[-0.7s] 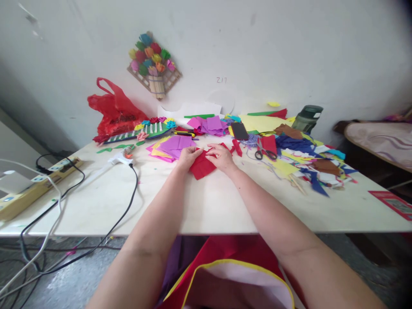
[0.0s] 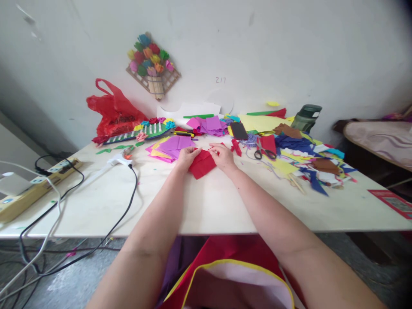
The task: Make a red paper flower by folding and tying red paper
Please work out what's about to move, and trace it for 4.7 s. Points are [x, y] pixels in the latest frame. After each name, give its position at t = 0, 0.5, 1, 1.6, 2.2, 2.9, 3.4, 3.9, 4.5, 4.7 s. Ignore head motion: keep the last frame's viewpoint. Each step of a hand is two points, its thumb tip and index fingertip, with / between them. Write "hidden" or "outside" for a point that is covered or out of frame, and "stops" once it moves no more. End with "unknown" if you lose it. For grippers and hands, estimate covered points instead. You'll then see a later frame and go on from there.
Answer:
red paper sheet: [202, 164] [204, 164] [209, 169] [209, 169] [209, 172] [210, 172] [213, 173] [213, 173] [213, 174] [213, 164]
left hand: [203, 149]/[199, 154] [204, 150]/[200, 155] [209, 154]/[204, 158] [208, 154]/[203, 159] [210, 156]/[205, 159] [209, 158]/[204, 161] [211, 158]/[206, 161] [211, 158]/[205, 162] [211, 162]/[206, 161] [208, 155]/[204, 156]
right hand: [212, 152]/[208, 153] [248, 140]/[248, 139] [210, 154]/[214, 162] [210, 156]/[215, 161] [210, 159]/[212, 163] [211, 160]/[212, 162] [213, 159]/[214, 162] [212, 160]/[213, 162] [212, 161]/[212, 162] [215, 149]/[215, 151]

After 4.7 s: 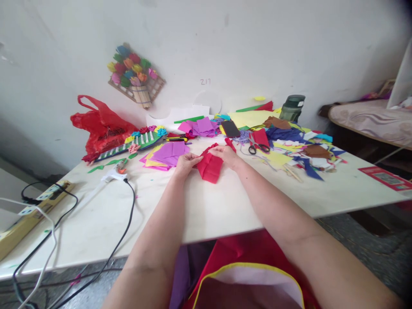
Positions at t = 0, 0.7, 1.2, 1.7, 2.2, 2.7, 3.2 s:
red paper sheet: [209, 167] [207, 158] [208, 159] stops
right hand: [210, 151]/[209, 153] [205, 155]/[206, 152] [205, 160]/[207, 155] [204, 166]/[203, 158] [204, 159]/[207, 159] [205, 156]/[208, 158] [205, 156]/[206, 157]

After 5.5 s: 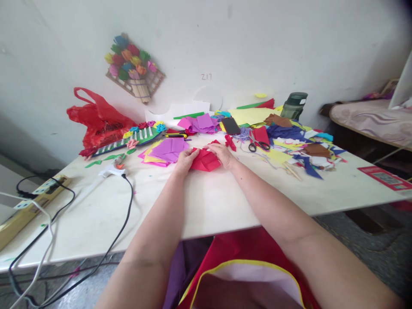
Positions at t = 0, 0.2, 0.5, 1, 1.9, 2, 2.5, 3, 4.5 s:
left hand: [201, 151]/[201, 154] [201, 151]/[202, 154] [202, 151]/[203, 154] [203, 152]/[204, 156] [204, 151]/[200, 157] [203, 151]/[200, 157] [203, 152]/[200, 156] [202, 152]/[198, 157] [194, 145]/[191, 151]
right hand: [208, 147]/[204, 148] [206, 147]/[206, 154] stops

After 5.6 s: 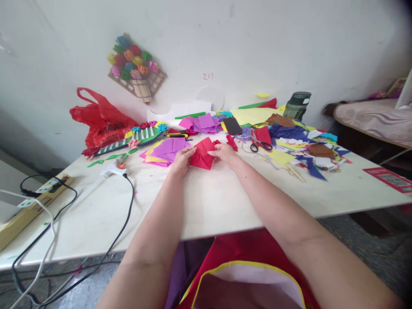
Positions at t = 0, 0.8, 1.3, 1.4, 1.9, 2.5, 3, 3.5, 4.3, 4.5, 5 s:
red paper sheet: [202, 154] [204, 157] [204, 157] [204, 156] [203, 156] [203, 159] [203, 160] [204, 159] [207, 161] stops
left hand: [198, 150]/[197, 151] [195, 153]/[195, 153] [196, 155]/[195, 154] [196, 155]/[195, 154] [194, 154]/[195, 151] [193, 154]/[195, 150] [199, 155]/[197, 149] [201, 153]/[198, 145] [203, 156]/[201, 146] [204, 156]/[202, 147] [201, 152]/[200, 157]
right hand: [207, 153]/[211, 152] [207, 155]/[212, 155] [208, 154]/[213, 155] [209, 153]/[212, 155] [209, 153]/[207, 152] [211, 154]/[205, 151] [207, 152]/[204, 151] [212, 141]/[207, 151] [207, 149]/[211, 155] stops

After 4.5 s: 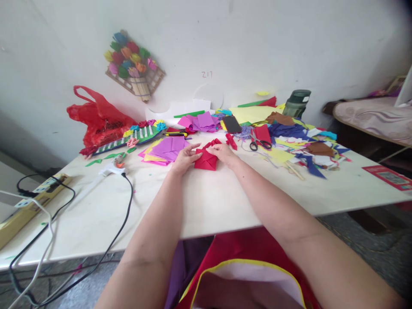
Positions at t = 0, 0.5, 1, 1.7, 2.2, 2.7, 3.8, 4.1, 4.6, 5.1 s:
red paper sheet: [206, 160] [206, 160] [206, 160] [207, 162] [206, 162] [204, 159] [203, 158] [203, 153] [203, 155] [202, 150]
left hand: [203, 155]/[201, 145] [200, 150]/[199, 156] [202, 153]/[197, 156] [199, 148]/[200, 155] [202, 151]/[198, 156] [202, 150]/[197, 154] [201, 150]/[199, 152] [203, 152]/[200, 149] stops

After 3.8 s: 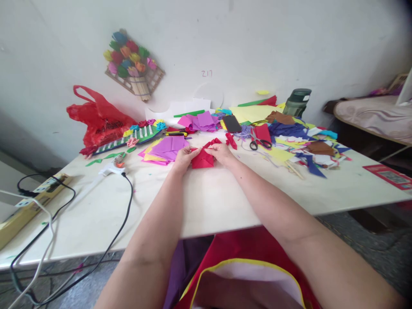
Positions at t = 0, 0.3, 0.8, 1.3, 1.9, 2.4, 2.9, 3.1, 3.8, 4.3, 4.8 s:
red paper sheet: [203, 158] [203, 153] [203, 155] [202, 150] [202, 146] [201, 146] [201, 147] [201, 148] [200, 149] [197, 149] [196, 150]
right hand: [203, 149]/[211, 153] [206, 146]/[210, 150] [203, 152]/[209, 154] [203, 148]/[210, 151] [204, 146]/[208, 149] [204, 147]/[206, 150] [203, 148]/[205, 151] [203, 148]/[205, 151] [203, 149]/[206, 152] [200, 153]/[202, 158] [200, 148]/[203, 158]

